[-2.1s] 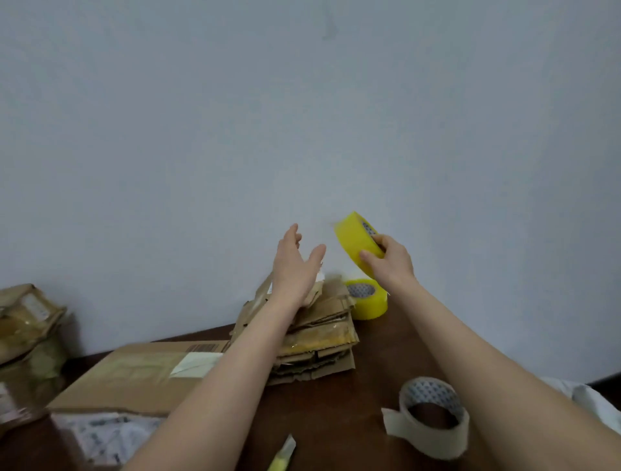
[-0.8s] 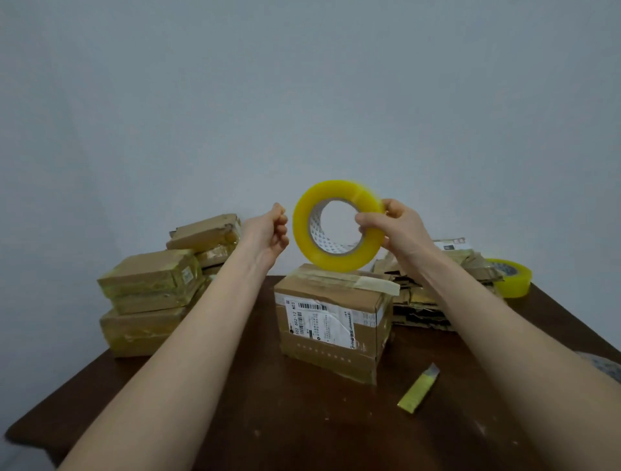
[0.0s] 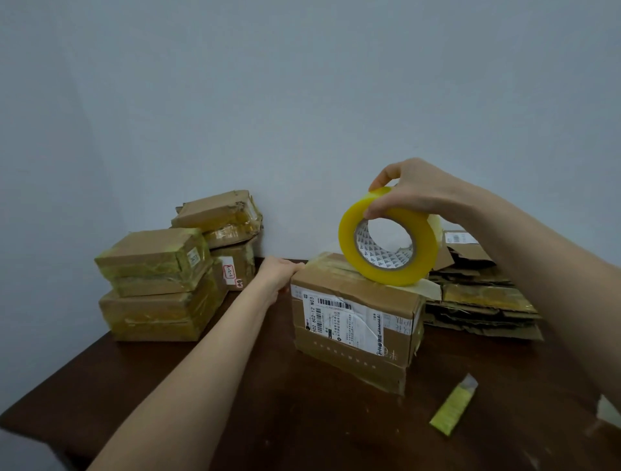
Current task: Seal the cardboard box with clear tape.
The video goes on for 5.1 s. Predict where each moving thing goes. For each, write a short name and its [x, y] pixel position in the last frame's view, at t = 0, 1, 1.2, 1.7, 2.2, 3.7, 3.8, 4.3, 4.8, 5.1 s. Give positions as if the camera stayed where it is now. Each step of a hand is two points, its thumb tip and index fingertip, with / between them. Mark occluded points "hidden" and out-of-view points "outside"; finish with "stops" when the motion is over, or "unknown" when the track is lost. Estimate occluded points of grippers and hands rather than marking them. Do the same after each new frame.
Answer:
yellowish packing tape roll: [387, 238] [374, 240] [413, 244] [462, 264] [501, 312] [512, 364] [511, 363] [519, 366] [509, 363] [510, 361]
cardboard box with white shipping label: [357, 320] [358, 325] [358, 325] [360, 327] [369, 331] [396, 347] [435, 358] stops
yellow utility knife: [454, 405] [454, 405] [454, 405] [454, 405] [454, 405] [454, 405] [454, 405] [439, 387] [412, 338] [420, 327]
left hand: [304, 267]/[305, 273] [361, 310]/[349, 262] [358, 310]/[346, 258] [396, 321]/[370, 263] [409, 324]/[398, 269] [433, 331]/[433, 302] [455, 352]/[445, 343] [445, 413]/[430, 401] [436, 364]/[433, 347] [449, 348]/[434, 339]
right hand: [361, 210]/[368, 191] [391, 239]/[401, 218] [423, 220]/[430, 208] [475, 238]/[473, 220] [511, 292]/[501, 265] [506, 319]/[498, 313] [505, 318]/[496, 313] [506, 316]/[508, 321] [482, 309]/[488, 309] [485, 305]/[488, 307]

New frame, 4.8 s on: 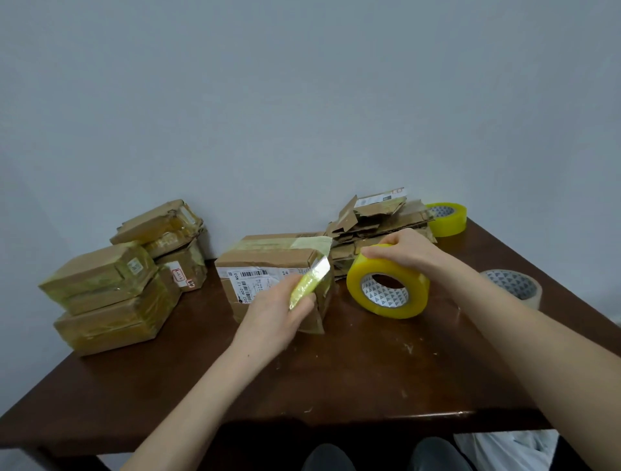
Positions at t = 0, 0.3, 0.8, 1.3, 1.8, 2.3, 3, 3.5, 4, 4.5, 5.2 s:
yellow utility knife: [310, 282] [317, 273] [332, 228] [330, 240] [329, 241] [331, 241] [337, 248] [340, 250] [343, 253] [341, 253] [334, 254]
left hand: [312, 290]/[313, 281] [325, 278]/[315, 275] [329, 230]/[327, 232] [327, 240]/[323, 252] [325, 238]/[322, 247] [326, 239]/[322, 253] [331, 242]/[328, 251] [332, 244]/[327, 254] [334, 246]/[327, 258] [333, 248]/[324, 261] [327, 250]/[320, 261]
right hand: [358, 248]/[373, 249] [363, 245]/[374, 248] [360, 247]/[371, 251] [370, 261]/[371, 244] [369, 256]/[366, 246] [371, 252]/[372, 245] [369, 246]/[365, 249] stops

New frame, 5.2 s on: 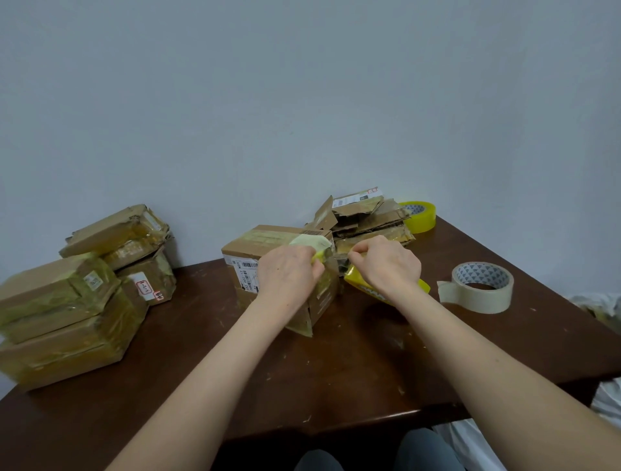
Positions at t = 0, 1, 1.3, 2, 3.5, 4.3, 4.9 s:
yellowish packing tape roll: [381, 286] [398, 284] [403, 283] [424, 277] [427, 288] stops
cardboard box with white shipping label: [278, 275] [278, 275] [278, 275] [278, 275] [255, 276] [238, 280] [187, 217]
yellow utility knife: [320, 255] [337, 305] [327, 323] stops
left hand: [315, 251]/[307, 263] [339, 299]/[329, 297] [384, 243]/[372, 226] [381, 221]/[383, 235] [239, 236]/[226, 258] [233, 239]/[213, 258] [150, 218]/[136, 225]
right hand: [355, 246]/[348, 251] [378, 239]/[375, 246] [382, 241]/[381, 246] [404, 250]/[412, 231] [281, 238]/[312, 231] [241, 239]/[277, 243] [233, 210]/[248, 214]

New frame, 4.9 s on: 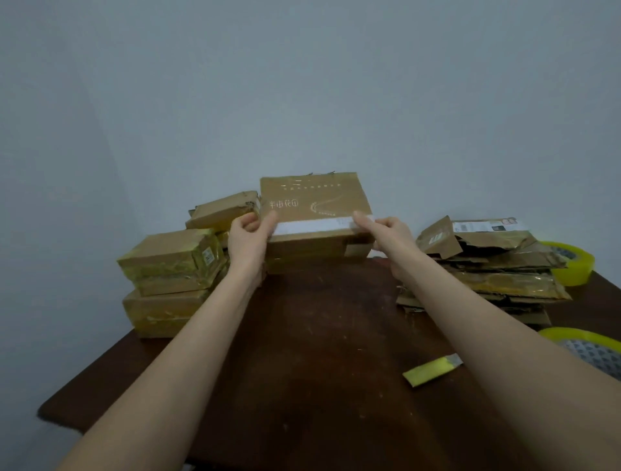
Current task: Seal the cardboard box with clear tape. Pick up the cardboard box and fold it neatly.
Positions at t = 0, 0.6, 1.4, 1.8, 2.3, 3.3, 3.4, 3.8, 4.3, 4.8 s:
cardboard box with white shipping label: [314, 218] [301, 242] [307, 247] stops
yellow utility knife: [433, 370] [433, 370] [433, 370] [352, 338] [285, 340] stops
small cardboard box printed 'ody': [477, 236] [477, 236] [477, 236] [477, 236] [475, 237] [435, 217] [421, 224] [381, 279] [380, 326] [382, 339]
left hand: [273, 211]/[257, 214] [294, 274]/[278, 259] [444, 336]/[430, 321] [359, 349]/[342, 336] [376, 285]/[367, 271] [373, 205]/[376, 183] [366, 230]/[377, 193] [341, 257]/[342, 246] [391, 327]/[334, 264] [369, 319]/[368, 295]
right hand: [354, 217]/[366, 224] [323, 273]/[341, 257] [435, 285]/[416, 278] [449, 311]/[435, 306] [506, 247]/[515, 237] [500, 242]/[497, 237] [496, 249]/[484, 241] [450, 257]/[450, 257] [423, 320]/[444, 272] [410, 342]/[431, 266]

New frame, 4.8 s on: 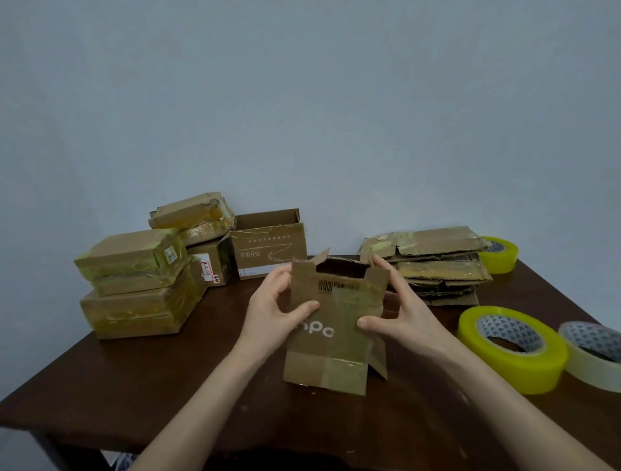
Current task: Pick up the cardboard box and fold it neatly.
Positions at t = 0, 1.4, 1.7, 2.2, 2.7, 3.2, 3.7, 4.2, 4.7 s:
yellowish packing tape roll: [512, 347] [512, 347] [512, 347] [512, 347] [512, 347] [512, 347] [512, 347] [466, 318] [352, 268]
small cardboard box printed 'ody': [335, 324] [330, 333] [345, 337] [347, 346] [347, 352] [345, 350] [358, 355] [352, 358] [341, 347]
left hand: [317, 302]/[314, 280] [305, 290]/[311, 292] [323, 302]/[329, 289] [338, 297]/[335, 282] [344, 312]/[345, 288] [340, 297]/[341, 274] [351, 314]/[353, 282] [347, 323]/[343, 288] [295, 263]/[311, 264]
right hand: [350, 320]/[369, 254] [360, 265]/[368, 257] [366, 293]/[363, 301] [356, 303]/[364, 288] [345, 328]/[347, 288] [338, 324]/[346, 278] [386, 333]/[398, 280] [448, 300]/[445, 292] [331, 215]/[344, 228]

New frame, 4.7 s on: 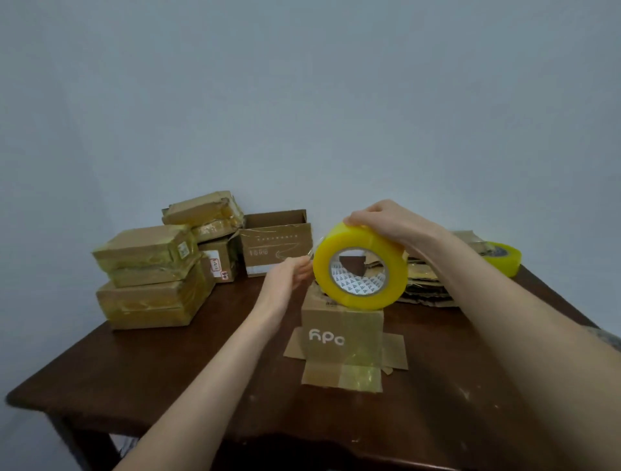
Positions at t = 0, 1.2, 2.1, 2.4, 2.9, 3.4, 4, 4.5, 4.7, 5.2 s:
yellowish packing tape roll: [360, 266] [358, 263] [354, 261] [381, 262] [400, 267] [400, 263] [441, 291] [411, 291] [419, 289] [416, 307]
small cardboard box printed 'ody': [343, 337] [343, 337] [369, 342] [374, 343] [382, 346] [369, 340] [373, 330] [348, 323] stops
left hand: [305, 260]/[320, 262] [312, 287]/[311, 302] [347, 297]/[329, 284] [345, 295]/[332, 276] [383, 322]/[367, 281] [360, 313]/[356, 278] [399, 303]/[375, 282] [334, 282]/[326, 269] [330, 283]/[327, 268] [382, 310]/[373, 272]
right hand: [341, 215]/[353, 228] [339, 236]/[342, 215] [362, 253]/[368, 236] [383, 240]/[384, 226] [403, 244]/[413, 238] [411, 246]/[412, 231] [453, 284]/[447, 262] [420, 288]/[422, 265] [426, 282]/[430, 255] [419, 302]/[420, 272]

